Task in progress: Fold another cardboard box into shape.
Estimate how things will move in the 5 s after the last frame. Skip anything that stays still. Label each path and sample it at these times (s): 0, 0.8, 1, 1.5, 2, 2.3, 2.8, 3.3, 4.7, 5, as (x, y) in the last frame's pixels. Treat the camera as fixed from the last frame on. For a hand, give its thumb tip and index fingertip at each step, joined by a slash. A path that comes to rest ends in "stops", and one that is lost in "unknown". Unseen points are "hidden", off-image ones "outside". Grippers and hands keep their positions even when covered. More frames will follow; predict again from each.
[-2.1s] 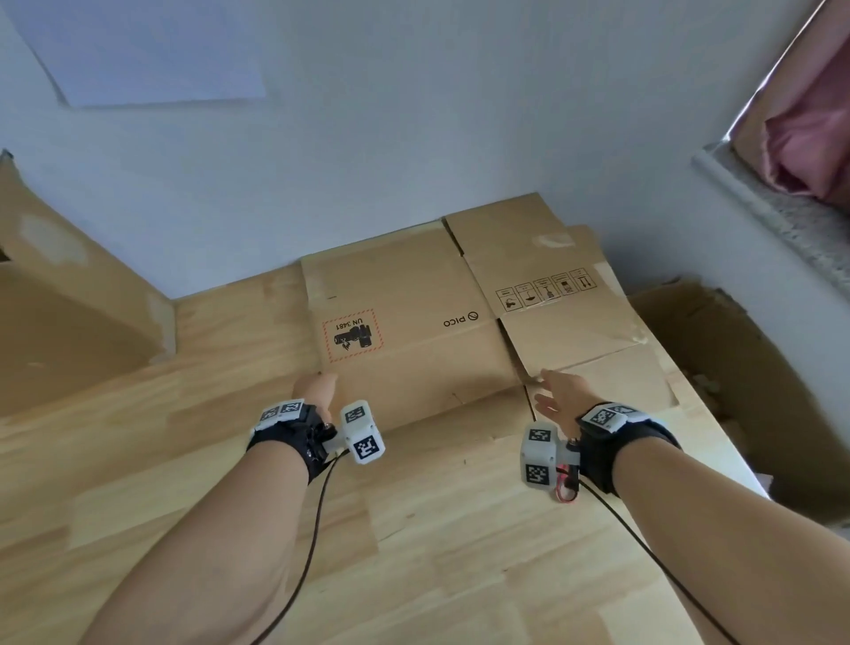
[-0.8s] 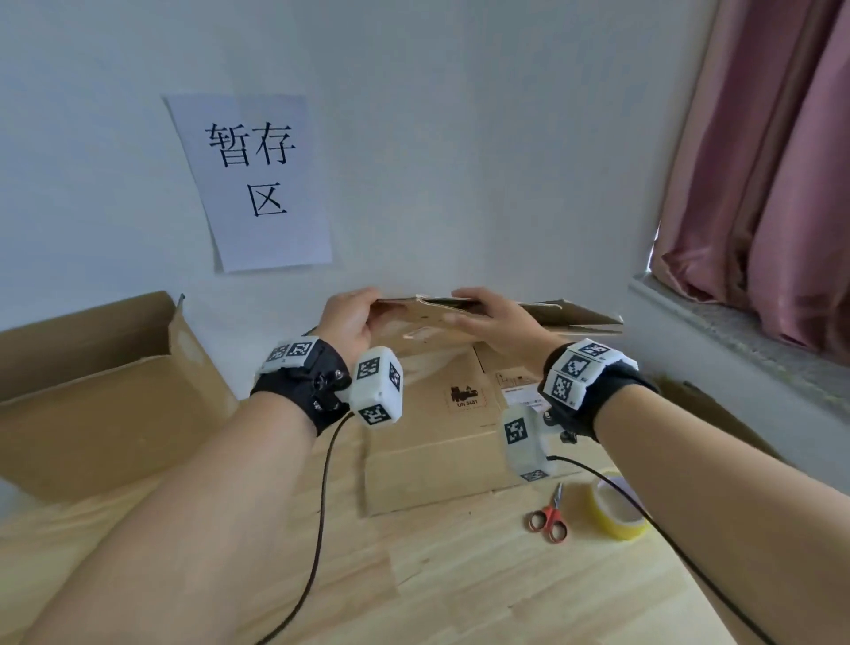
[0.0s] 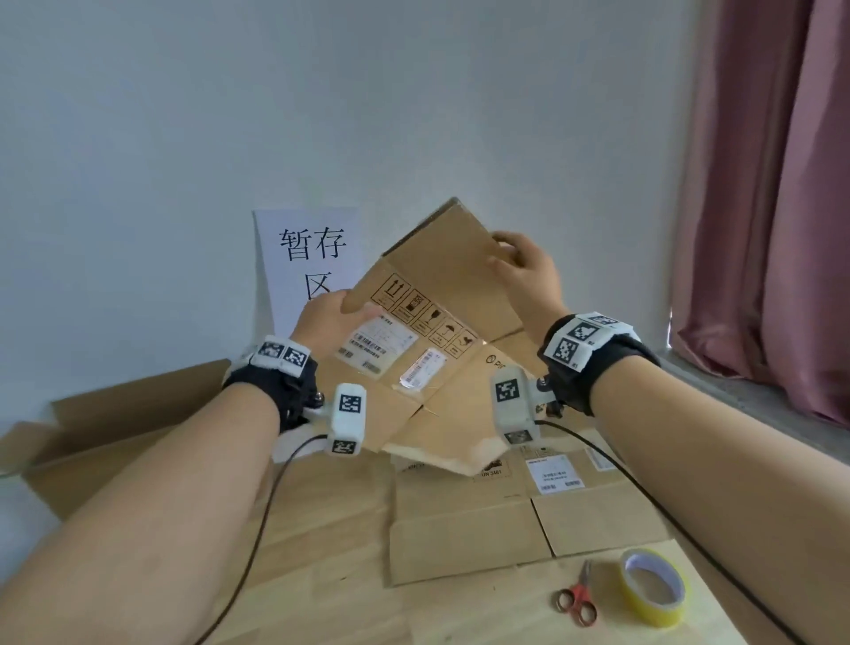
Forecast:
PICO cardboard box: (428, 339) (416, 353) (432, 368) (430, 383) (449, 401) (470, 418) (494, 445) (465, 461) (455, 374) (421, 364)
left hand: (383, 307)/(373, 316) (310, 372)/(310, 386) (321, 380)/(323, 394) (308, 411)/(312, 431) (315, 439)/(314, 462) (341, 455)/(337, 472) (389, 404)/(373, 392) (409, 317)/(414, 284) (429, 276)/(413, 251) (382, 253)/(374, 259)
right hand: (492, 259)/(494, 233) (549, 370)/(561, 359) (551, 378)/(560, 367) (579, 408)/(608, 431) (608, 407)/(589, 446) (637, 410)/(605, 448) (607, 370)/(585, 412) (564, 343)/(584, 389) (506, 265)/(524, 300) (487, 288)/(503, 271)

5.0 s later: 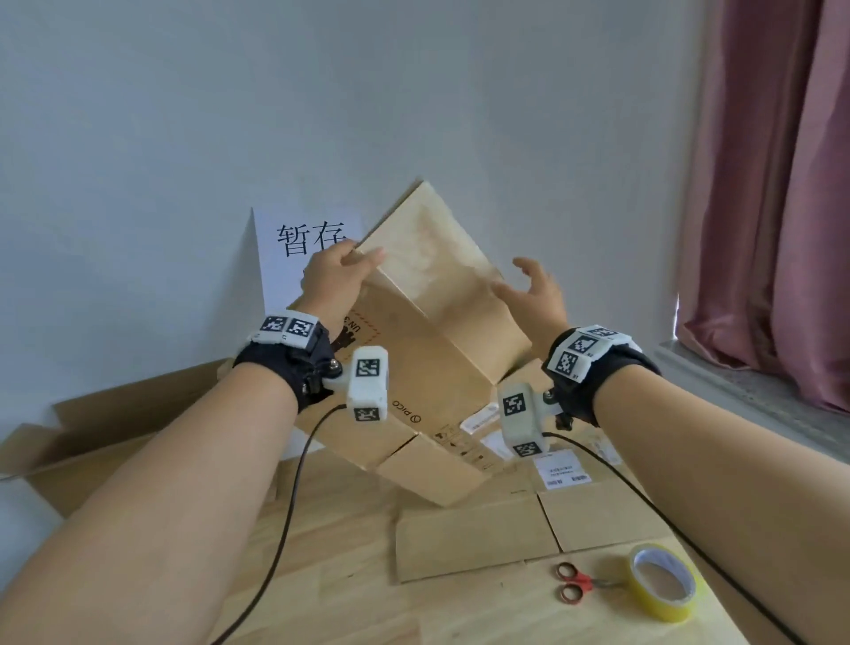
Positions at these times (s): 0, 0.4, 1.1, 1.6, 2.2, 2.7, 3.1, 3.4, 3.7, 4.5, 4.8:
PICO cardboard box: (425, 359) (445, 375) (440, 406) (453, 464) (448, 432) (432, 427) (425, 434) (423, 433) (431, 438) (428, 431) (427, 428)
left hand: (383, 245)/(376, 252) (345, 280)/(351, 294) (326, 307)/(342, 339) (332, 407)/(340, 424) (338, 404)/(354, 399) (337, 428)/(346, 429) (330, 452)/(337, 452) (325, 443)/(324, 436) (351, 394)/(359, 351) (393, 413)/(405, 417) (387, 410)/(414, 410)
right hand: (492, 279)/(509, 262) (494, 273)/(501, 261) (451, 301)/(462, 287) (451, 332)/(456, 325) (457, 314)/(459, 310) (452, 353)/(459, 357) (486, 354)/(491, 379) (496, 366)/(496, 372) (494, 359)/(500, 369) (497, 385)/(495, 387) (497, 385)/(493, 385)

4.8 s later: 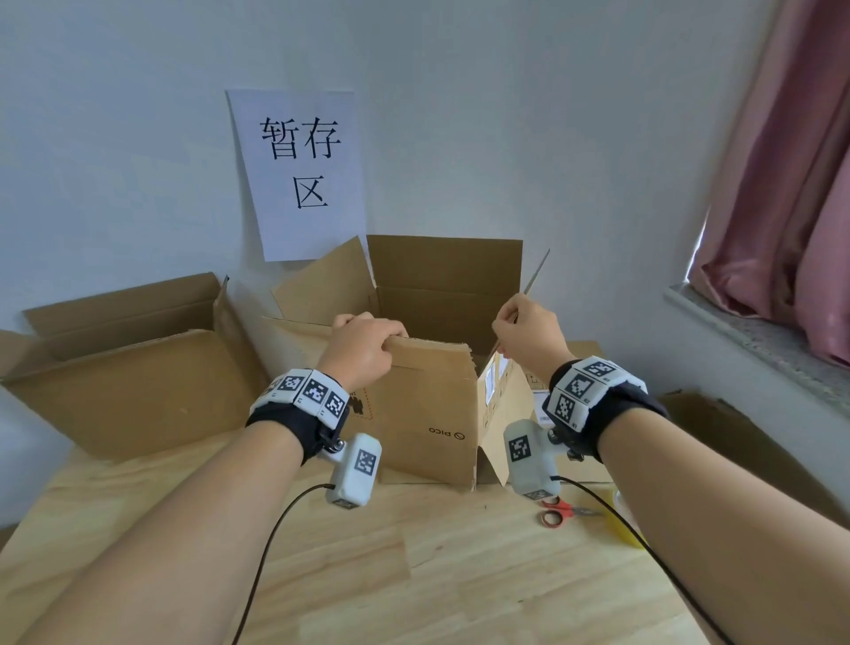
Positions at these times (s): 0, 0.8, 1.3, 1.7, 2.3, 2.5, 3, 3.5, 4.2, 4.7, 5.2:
PICO cardboard box: (422, 362) (423, 364) (389, 379) (384, 384) (375, 378) (382, 378) (401, 388) (413, 343) (414, 419) (393, 455) (391, 449)
left hand: (379, 341)/(409, 342) (344, 316)/(383, 329) (331, 386)/(365, 396) (312, 403)/(347, 401) (369, 404)/(356, 405) (384, 388)/(372, 391) (408, 392)/(400, 398) (401, 338)/(371, 344) (425, 421)/(400, 429) (413, 470)/(401, 470) (412, 464)/(393, 471)
right hand: (502, 321)/(498, 320) (458, 310)/(458, 311) (419, 392)/(436, 390) (432, 404)/(436, 414) (436, 358)/(444, 363) (470, 361)/(467, 355) (487, 393)/(491, 376) (514, 309)/(498, 287) (520, 399)/(503, 394) (505, 440)/(486, 436) (480, 408)/(490, 391)

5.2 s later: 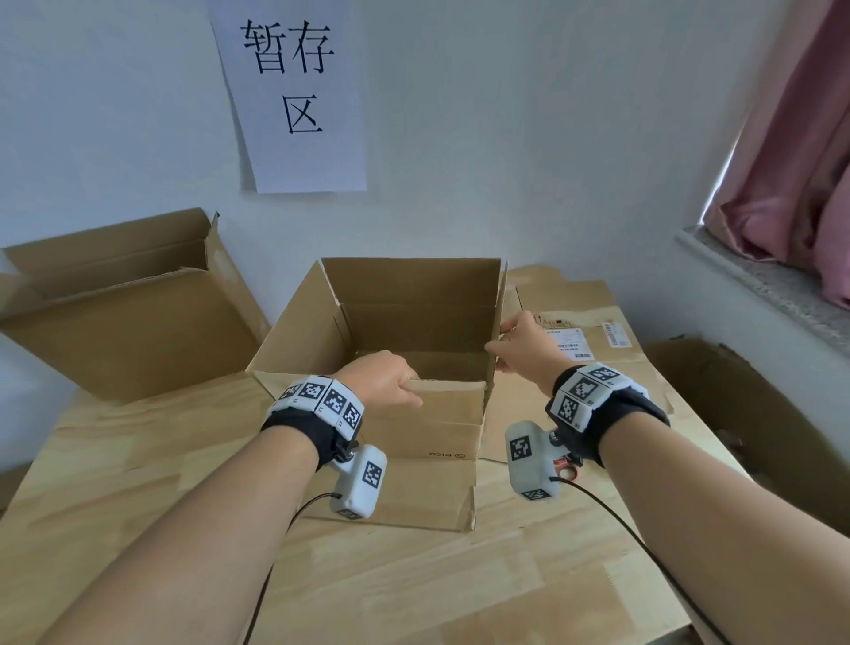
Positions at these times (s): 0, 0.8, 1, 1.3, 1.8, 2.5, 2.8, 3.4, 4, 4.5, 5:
left hand: (421, 400)/(402, 406) (440, 355)/(439, 339) (442, 366)/(439, 372) (443, 359)/(437, 374) (442, 389)/(434, 384) (329, 381)/(320, 384) (329, 400)/(323, 393) (349, 393)/(341, 388) (380, 386)/(360, 392) (367, 383)/(340, 391) (400, 379)/(364, 383)
right hand: (490, 346)/(501, 329) (460, 373)/(457, 354) (476, 381)/(454, 365) (496, 395)/(453, 367) (459, 427)/(454, 379) (464, 421)/(466, 384) (472, 421)/(464, 393) (460, 390)/(460, 375) (457, 367)/(467, 371) (448, 384)/(465, 397) (461, 402)/(490, 431)

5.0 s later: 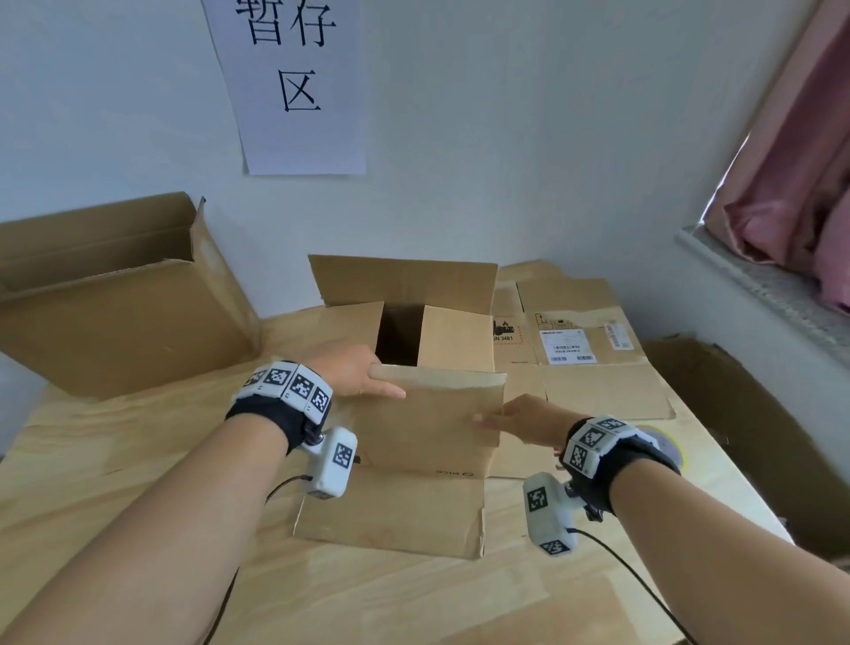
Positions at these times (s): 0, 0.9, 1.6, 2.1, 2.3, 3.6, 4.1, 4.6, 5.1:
left hand: (407, 388)/(367, 391) (397, 392)/(385, 351) (398, 393)/(388, 361) (392, 389)/(388, 358) (394, 388)/(386, 356) (336, 383)/(300, 346) (328, 378)/(306, 349) (328, 378)/(320, 349) (340, 388)/(355, 348)
right hand: (471, 413)/(499, 442) (469, 399)/(492, 416) (483, 355)/(503, 371) (436, 284)/(439, 251) (454, 317)/(450, 335) (471, 363)/(456, 335) (470, 365)/(463, 335) stops

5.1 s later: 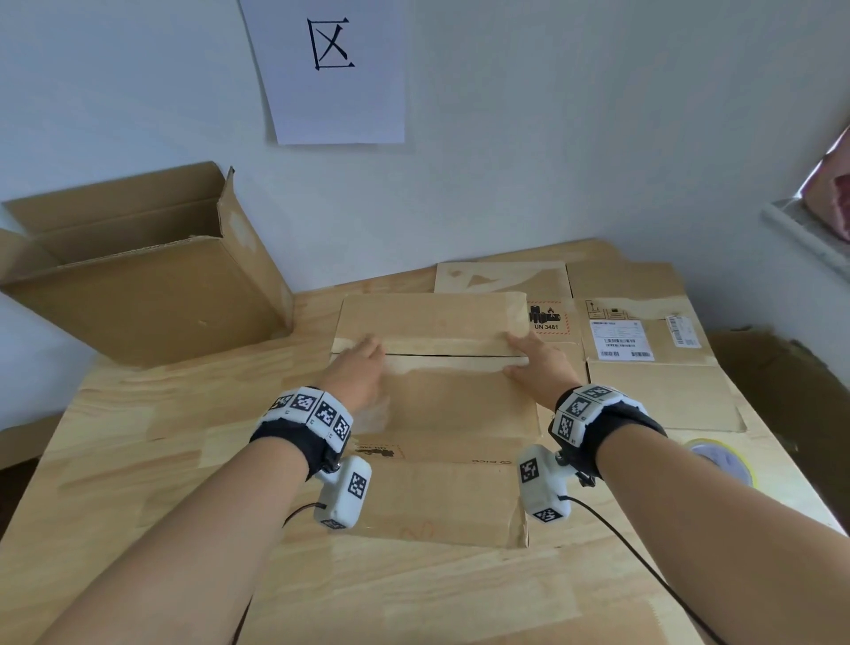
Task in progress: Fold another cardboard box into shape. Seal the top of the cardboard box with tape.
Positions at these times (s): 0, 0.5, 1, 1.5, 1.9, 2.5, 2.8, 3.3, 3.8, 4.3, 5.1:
PICO cardboard box: (434, 399) (429, 400) (441, 399) (442, 397) (440, 400) (429, 399) (431, 405) (425, 400) (423, 397) (415, 398) (405, 400)
yellow tape roll: (721, 464) (721, 464) (721, 464) (721, 465) (618, 335) (500, 351) (499, 353) (496, 353) (453, 337) (406, 341) (404, 346)
left hand: (367, 379)/(385, 336) (459, 447)/(464, 349) (463, 448)/(468, 349) (465, 450)/(466, 348) (463, 447)/(463, 348) (463, 438)/(462, 348) (388, 353)/(373, 316) (342, 342)/(334, 336) (335, 344)/(330, 336) (335, 343)/(331, 333) (352, 380)/(342, 329)
right hand: (509, 367)/(504, 330) (512, 367)/(506, 331) (642, 427)/(632, 411) (697, 484)/(680, 474) (659, 307)/(638, 300) (516, 296)/(520, 335) (519, 299)/(523, 338) (517, 297)/(520, 337) (458, 283)/(478, 313) (407, 296)/(426, 319) (411, 300)/(423, 329)

